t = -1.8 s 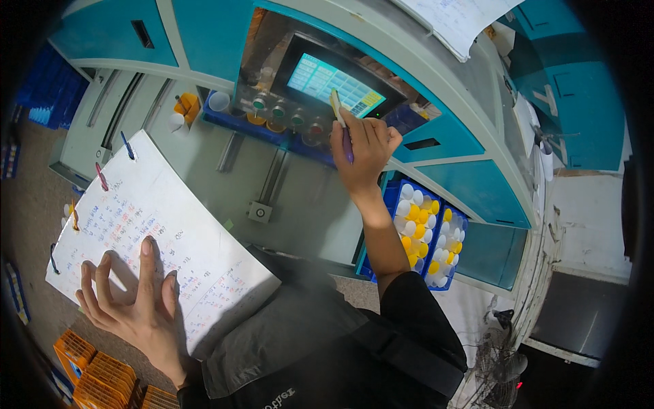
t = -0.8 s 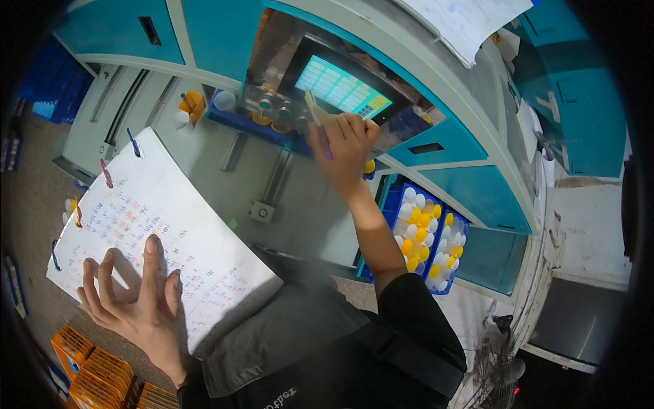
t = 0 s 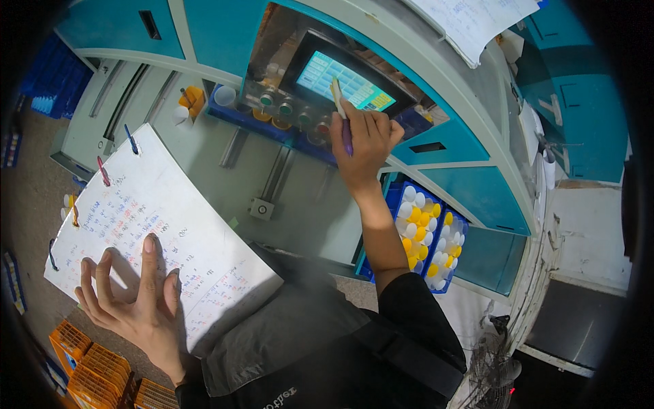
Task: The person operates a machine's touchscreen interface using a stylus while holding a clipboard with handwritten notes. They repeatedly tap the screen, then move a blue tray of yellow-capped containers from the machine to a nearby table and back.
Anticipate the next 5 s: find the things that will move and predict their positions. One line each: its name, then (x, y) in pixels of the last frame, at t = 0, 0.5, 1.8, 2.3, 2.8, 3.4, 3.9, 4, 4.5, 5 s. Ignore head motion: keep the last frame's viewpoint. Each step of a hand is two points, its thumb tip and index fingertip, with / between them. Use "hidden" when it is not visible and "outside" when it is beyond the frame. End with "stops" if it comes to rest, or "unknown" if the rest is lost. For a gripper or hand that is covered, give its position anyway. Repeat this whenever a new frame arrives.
purple and yellow stylus pen: (342, 117) (345, 124) (336, 119) (344, 126) (349, 131) (337, 130) (359, 132) (360, 131) (363, 129) (359, 136)
right hand: (335, 117)/(344, 102) (339, 123)/(346, 111) (329, 121)/(336, 106) (338, 123)/(345, 109) (343, 128)/(350, 114) (331, 128)/(337, 115) (353, 128)/(361, 115) (355, 129)/(360, 116) (357, 127)/(364, 115) (355, 133)/(360, 120)

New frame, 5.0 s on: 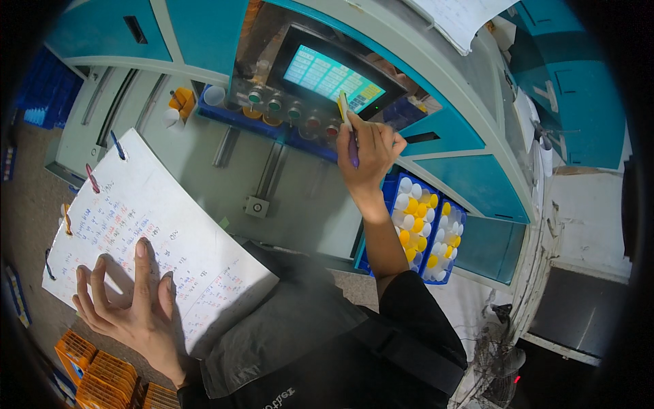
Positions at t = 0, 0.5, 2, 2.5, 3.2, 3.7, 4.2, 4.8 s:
purple and yellow stylus pen: (349, 129) (332, 128) (360, 139) (343, 132) (336, 118) (331, 117) (334, 129) (368, 135)
right hand: (345, 126)/(350, 113) (326, 127)/(332, 116) (356, 140)/(362, 128) (337, 130)/(343, 118) (332, 114)/(337, 99) (324, 115)/(329, 101) (330, 127)/(333, 115) (363, 133)/(370, 121)

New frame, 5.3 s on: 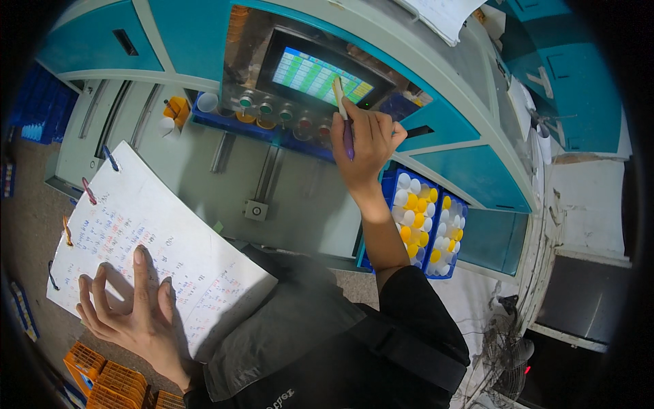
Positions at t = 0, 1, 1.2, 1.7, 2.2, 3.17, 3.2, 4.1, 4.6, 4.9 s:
purple and yellow stylus pen: (344, 118) hidden hidden (352, 299) (370, 365) (374, 140) (373, 140) (326, 128) (300, 112) (318, 126)
ring-bound handwritten notebook: (152, 248) (152, 251) (152, 251) (149, 257) (147, 265) (152, 271) (152, 272) (154, 252) stops
left hand: (166, 277)/(139, 254) (168, 281)/(140, 257) (167, 281)/(140, 259) (170, 281)/(136, 258) (142, 292)/(109, 288) (159, 280)/(135, 273) (159, 280)/(135, 273) (145, 281)/(133, 268) stops
right hand: (336, 116)/(345, 101) (286, 155)/(286, 118) (283, 158)/(285, 121) (403, 348)/(365, 347) outside (360, 128)/(371, 101) (359, 127)/(371, 101) (316, 118)/(331, 82) (293, 107)/(303, 69) (308, 119)/(326, 87)

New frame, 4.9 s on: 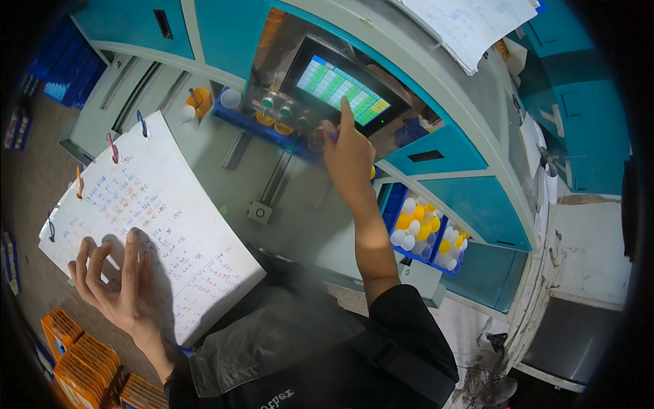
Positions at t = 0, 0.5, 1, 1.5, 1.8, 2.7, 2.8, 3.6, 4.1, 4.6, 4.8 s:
purple and yellow stylus pen: (333, 136) (334, 135) (315, 120) (338, 143) (336, 140) (316, 126) (310, 123) (334, 143) (322, 132) (307, 127) (323, 141)
right hand: (325, 127)/(346, 100) (324, 123)/(347, 97) (310, 113)/(323, 82) (334, 135)/(350, 111) (331, 132)/(348, 106) (309, 118)/(326, 90) (304, 117)/(320, 88) (325, 132)/(347, 108) (315, 125)/(333, 97) (301, 123)/(317, 94) (317, 134)/(339, 109)

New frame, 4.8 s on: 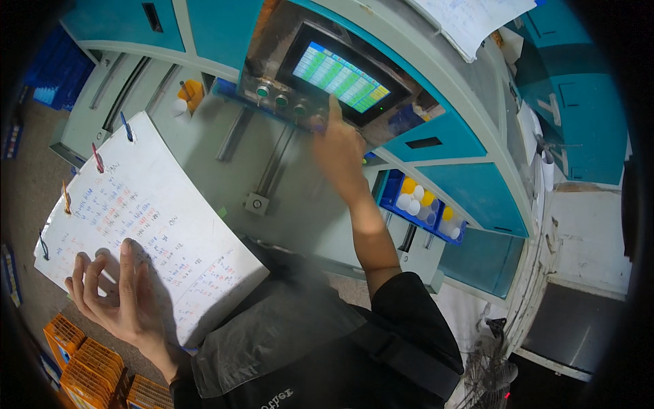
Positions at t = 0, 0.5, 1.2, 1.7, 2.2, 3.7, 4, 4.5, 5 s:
purple and yellow stylus pen: (321, 130) (322, 129) (301, 116) (292, 117) (297, 120) (311, 127) (315, 130) (321, 134) (324, 133)
right hand: (314, 123)/(336, 97) (315, 124)/(335, 95) (295, 113)/(311, 84) (284, 114)/(299, 85) (291, 117)/(311, 88) (305, 120)/(329, 96) (312, 125)/(334, 102) (316, 127)/(339, 105) (317, 127)/(342, 108)

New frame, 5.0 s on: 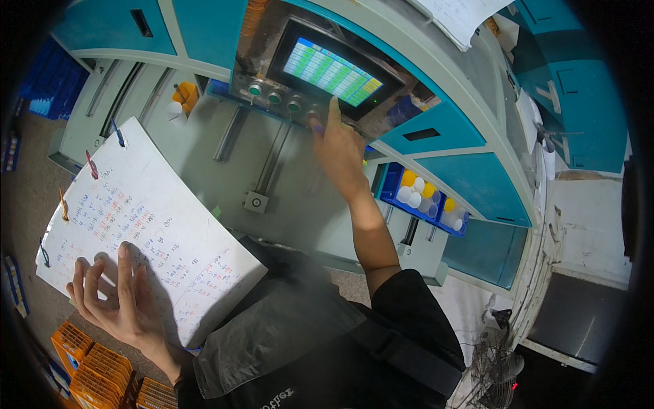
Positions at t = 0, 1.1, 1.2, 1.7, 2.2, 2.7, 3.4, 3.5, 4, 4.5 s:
purple and yellow stylus pen: (319, 129) (323, 131) (325, 132) (336, 139) (338, 127) (334, 121) (368, 125) (351, 126) (365, 119) (359, 117)
ring-bound handwritten notebook: (146, 231) (147, 231) (147, 232) (147, 233) (147, 230) (147, 230) (142, 246) (142, 246) (145, 231) (147, 231)
left hand: (135, 266)/(124, 250) (134, 264)/(122, 250) (134, 265)/(122, 251) (133, 266)/(123, 253) (133, 264)/(122, 251) (134, 265)/(124, 250) (154, 256)/(144, 237) (155, 257)/(145, 239) (139, 260)/(117, 243) (140, 262)/(118, 247)
right hand: (311, 123)/(336, 102) (317, 126)/(340, 104) (321, 124)/(343, 102) (329, 132)/(352, 109) (330, 117)/(352, 89) (324, 114)/(352, 88) (354, 104)/(357, 87) (359, 105)/(357, 93) (357, 121)/(364, 103) (351, 118)/(357, 102)

